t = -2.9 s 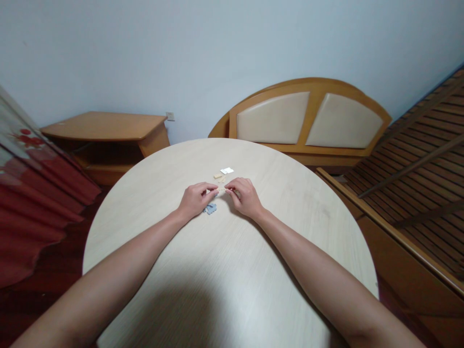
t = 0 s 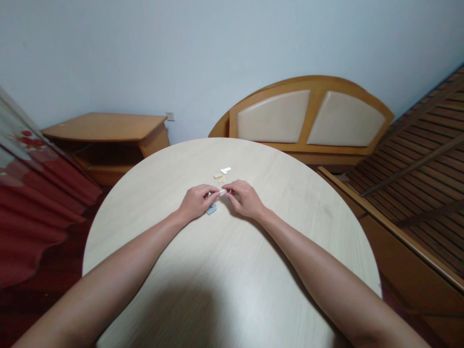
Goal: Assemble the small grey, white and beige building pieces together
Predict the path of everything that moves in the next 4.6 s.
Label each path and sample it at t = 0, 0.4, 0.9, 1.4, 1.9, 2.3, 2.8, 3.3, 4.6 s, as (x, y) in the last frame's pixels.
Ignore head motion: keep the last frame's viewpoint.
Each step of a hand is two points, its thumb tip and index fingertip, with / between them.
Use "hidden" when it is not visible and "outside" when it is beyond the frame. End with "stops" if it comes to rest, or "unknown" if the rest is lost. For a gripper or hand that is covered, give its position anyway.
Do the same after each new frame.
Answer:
small white building plate: (223, 192) (221, 194) (221, 193) (222, 193) (228, 187) (251, 196) (241, 207) stops
small white building plate: (224, 171) (224, 171) (224, 171) (224, 171) (224, 171) (224, 171) (224, 171) (224, 171) (225, 203)
left hand: (218, 194)/(220, 195) (220, 195)/(219, 195) (219, 195)/(220, 194) (222, 197)/(221, 196) (219, 194)/(219, 192) (209, 187)/(211, 186) (200, 185)/(202, 185) (198, 184)/(201, 185) (225, 205)/(222, 205)
right hand: (226, 193)/(221, 191) (226, 194)/(222, 195) (226, 194)/(222, 195) (223, 196)/(224, 197) (235, 189)/(232, 189) (256, 198)/(253, 197) (252, 202)/(241, 203) (234, 174)/(229, 174) (226, 202)/(224, 206)

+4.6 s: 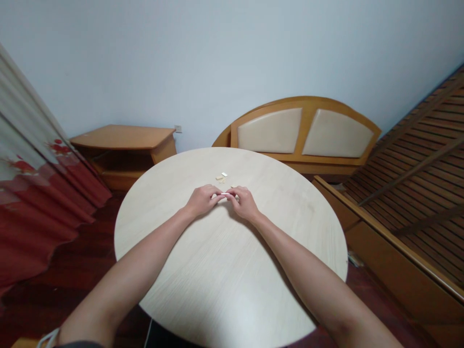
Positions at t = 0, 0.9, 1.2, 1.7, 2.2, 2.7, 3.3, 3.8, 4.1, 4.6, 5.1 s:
small white building plate: (225, 194) (226, 193) (226, 192) (227, 192) (228, 192) (227, 192) (238, 198) (237, 202) stops
thin beige building strip: hidden hidden hidden hidden hidden hidden hidden hidden hidden (239, 180) (251, 191)
left hand: (224, 196)/(222, 197) (225, 194)/(226, 192) (225, 194)/(226, 191) (226, 194)/(226, 192) (227, 194)/(226, 192) (226, 194)/(225, 192) (214, 186)/(214, 186) (212, 184)/(213, 186) (210, 183)/(211, 185) (208, 182)/(210, 185) (212, 185)/(213, 188)
right hand: (225, 194)/(224, 198) (228, 192)/(227, 195) (227, 193)/(227, 194) (228, 192)/(227, 193) (228, 194)/(226, 191) (227, 194)/(225, 192) (243, 197)/(237, 198) (243, 198)/(236, 200) (234, 182)/(228, 180) (242, 182)/(240, 181) (256, 192)/(254, 193)

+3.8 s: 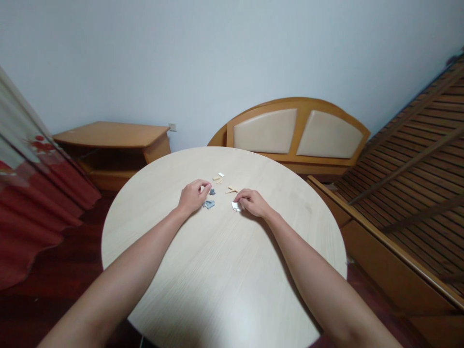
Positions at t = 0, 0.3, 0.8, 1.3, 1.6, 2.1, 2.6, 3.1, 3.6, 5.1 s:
thin beige building strip: hidden hidden (236, 180) (249, 192) (249, 191) (223, 193) (222, 194) (223, 191) (222, 189) (234, 189)
left hand: (210, 185)/(211, 187) (207, 184)/(208, 186) (205, 183)/(207, 186) (209, 186)/(210, 189) (212, 188)/(215, 188) (222, 195)/(223, 195) (220, 195)/(221, 194) (218, 193)/(219, 192) (217, 193)/(218, 191) (216, 192)/(217, 187)
right hand: (241, 199)/(234, 202) (232, 183)/(225, 181) (240, 182)/(237, 182) (254, 193)/(252, 194) (254, 192)/(250, 191) (223, 194)/(221, 195) (224, 193)/(223, 196) (227, 191)/(225, 195) (227, 192)/(225, 194) (236, 189)/(236, 189)

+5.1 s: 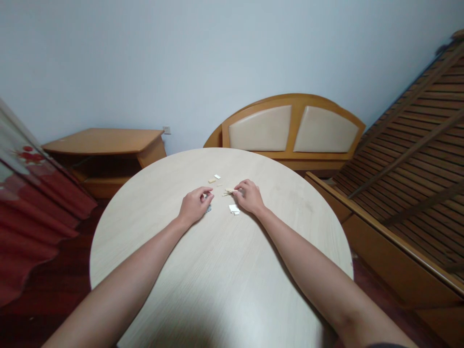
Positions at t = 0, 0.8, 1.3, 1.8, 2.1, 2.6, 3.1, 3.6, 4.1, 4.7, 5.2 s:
thin beige building strip: (216, 187) (216, 187) (220, 182) (221, 197) (219, 196) (220, 196) (221, 197) (221, 197) (219, 197) (230, 195) hidden
left hand: (211, 196)/(213, 191) (211, 196)/(212, 193) (207, 194)/(209, 192) (217, 201)/(219, 198) (216, 199)/(218, 198) (216, 198)/(217, 198) (217, 199)/(218, 198) (218, 199)/(218, 198) (217, 199)/(218, 198) (211, 196)/(214, 194) (205, 192)/(208, 192)
right hand: (233, 192)/(233, 191) (230, 187)/(228, 187) (223, 184)/(221, 183) (224, 195)/(218, 196) (221, 197)/(217, 197) (223, 197)/(221, 198) (223, 196)/(222, 201) (223, 195)/(222, 200) (222, 198)/(221, 198) (234, 195)/(233, 194) (214, 184)/(211, 184)

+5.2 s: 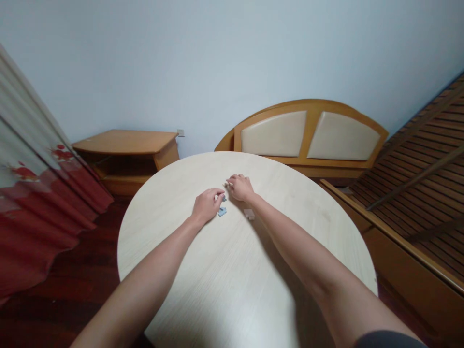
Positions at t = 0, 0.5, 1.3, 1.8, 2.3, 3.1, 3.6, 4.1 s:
wider beige building plate: (228, 185) (231, 196) (240, 197) (239, 198) (239, 199) (257, 190) (252, 197) hidden
left hand: (222, 195)/(225, 195) (230, 201)/(231, 193) (237, 202)/(237, 197) (238, 202)/(237, 198) (238, 202)/(237, 197) (231, 199)/(234, 193) (227, 196)/(230, 191) (225, 195)/(228, 193)
right hand: (230, 187)/(226, 187) (233, 194)/(231, 195) (241, 197)/(239, 200) (243, 196)/(241, 205) (242, 196)/(240, 203) (256, 191)/(256, 192) (259, 195)/(255, 199) (229, 180)/(229, 182)

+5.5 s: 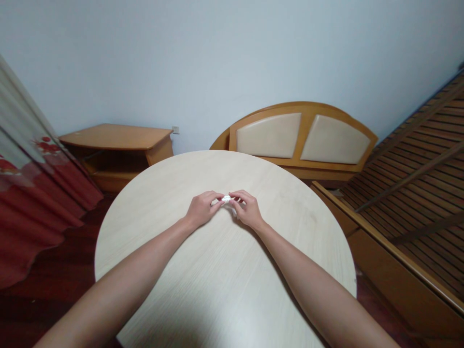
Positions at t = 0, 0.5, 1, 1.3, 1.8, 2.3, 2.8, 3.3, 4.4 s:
small white building plate: (226, 198) (226, 197) (226, 197) (226, 198) (226, 197) (226, 197) (241, 206) (238, 210) hidden
left hand: (222, 202)/(224, 199) (222, 201)/(223, 198) (221, 201)/(222, 198) (221, 201)/(223, 199) (222, 200)/(223, 200) (222, 201)/(223, 200) (210, 193)/(214, 193) (206, 191)/(209, 190) (201, 189)/(204, 189)
right hand: (230, 200)/(227, 197) (232, 199)/(228, 198) (232, 198)/(228, 198) (232, 198)/(228, 198) (232, 198)/(227, 198) (232, 198)/(228, 198) (245, 208)/(243, 208) (245, 202)/(242, 203) (276, 199)/(274, 200)

